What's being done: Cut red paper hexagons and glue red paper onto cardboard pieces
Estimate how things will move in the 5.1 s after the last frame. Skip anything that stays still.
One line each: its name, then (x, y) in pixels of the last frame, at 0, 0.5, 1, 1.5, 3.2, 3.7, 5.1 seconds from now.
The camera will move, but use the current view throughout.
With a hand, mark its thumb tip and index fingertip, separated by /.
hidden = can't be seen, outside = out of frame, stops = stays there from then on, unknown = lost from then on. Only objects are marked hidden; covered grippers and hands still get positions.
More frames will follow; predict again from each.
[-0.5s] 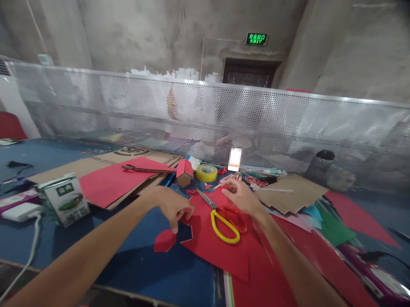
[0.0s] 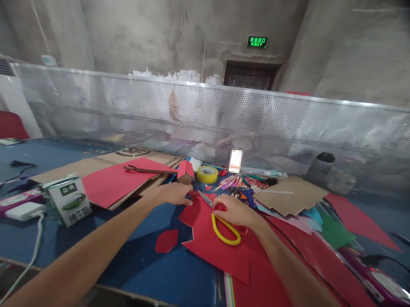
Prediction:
scissors with yellow and red handles: (223, 221) (224, 221) (234, 216) (262, 207) (277, 217) stops
small red paper hexagon: (224, 212) (225, 227) (232, 218) (258, 228) (240, 199) (229, 195) (216, 191)
large red paper sheet with cut-out edges: (217, 239) (218, 240) (219, 238) (220, 237) (241, 246) stops
left hand: (190, 205)/(189, 197) (195, 207)/(195, 200) (196, 208)/(198, 196) (201, 206)/(203, 191) (204, 209)/(213, 205) (197, 191)/(202, 192) (213, 193)/(211, 185)
right hand: (215, 211)/(214, 210) (212, 216)/(216, 206) (222, 205)/(225, 195) (255, 198)/(253, 191) (239, 203)/(236, 200) (227, 196)/(231, 195) (220, 194)/(218, 188)

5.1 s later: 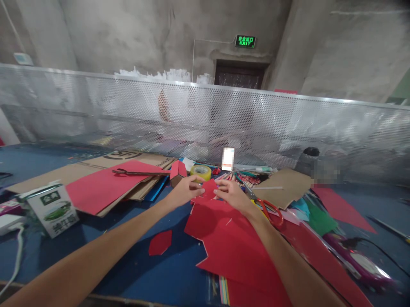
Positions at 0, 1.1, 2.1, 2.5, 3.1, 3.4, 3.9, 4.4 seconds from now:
small red paper hexagon: (208, 189) (210, 188) (212, 180) (210, 180) (209, 181) (208, 182) (209, 182) (209, 190)
left hand: (205, 191)/(204, 184) (206, 189)/(209, 178) (205, 183)/(207, 172) (203, 180)/(206, 172) (202, 181)/(205, 173) (201, 182)/(205, 175) (202, 182)/(206, 174) (206, 188)/(205, 190)
right hand: (213, 192)/(210, 187) (215, 184)/(213, 180) (217, 179)/(217, 176) (217, 179)/(217, 177) (217, 180)/(217, 178) (217, 181)/(216, 179) (218, 181)/(217, 179) (215, 186)/(213, 185)

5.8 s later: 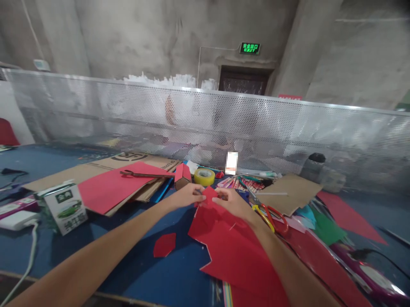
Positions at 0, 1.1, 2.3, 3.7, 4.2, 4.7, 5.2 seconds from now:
scissors with yellow and red handles: (266, 216) (266, 216) (264, 215) (264, 231) stops
small red paper hexagon: (209, 198) (219, 210) (213, 209) stops
hexagonal cardboard prism with red sides: (183, 176) (180, 165) (194, 179) (193, 183) stops
blue hot glue gun: (244, 196) hidden hidden (246, 191) (252, 174) (251, 172) (257, 174)
left hand: (209, 199)/(202, 198) (173, 171)/(172, 168) (185, 181)/(187, 179) stops
right hand: (212, 200)/(212, 200) (223, 208)/(223, 206) (250, 198)/(255, 192) (245, 198)/(248, 190) (254, 182)/(254, 175) (245, 184)/(249, 181) (247, 185)/(250, 184)

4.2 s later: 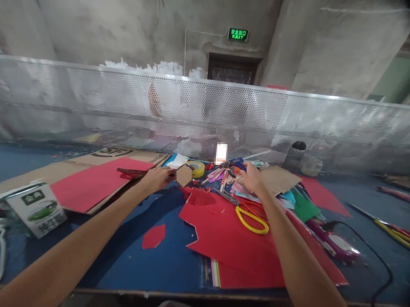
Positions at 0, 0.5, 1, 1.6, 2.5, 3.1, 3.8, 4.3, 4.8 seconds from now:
blue hot glue gun: (239, 164) (238, 162) (244, 164) (230, 167) (224, 170) (214, 176) (216, 173) stops
right hand: (241, 172)/(241, 165) (232, 174)/(236, 170) (234, 174)/(237, 173) (228, 179)/(227, 182) (217, 172)/(219, 183) (207, 178)/(210, 181) stops

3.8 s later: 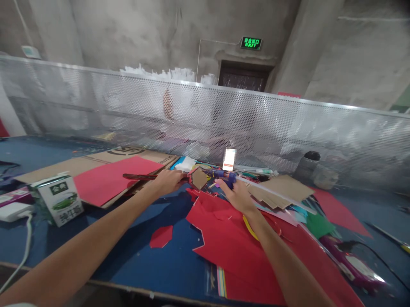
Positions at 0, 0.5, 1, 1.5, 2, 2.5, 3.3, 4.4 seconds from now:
right hand: (218, 180)/(217, 183) (217, 180)/(218, 182) (217, 181)/(218, 183) (225, 175)/(221, 186) (233, 174)/(224, 186) (221, 177)/(224, 190) (213, 184)/(216, 187) (213, 184)/(220, 186)

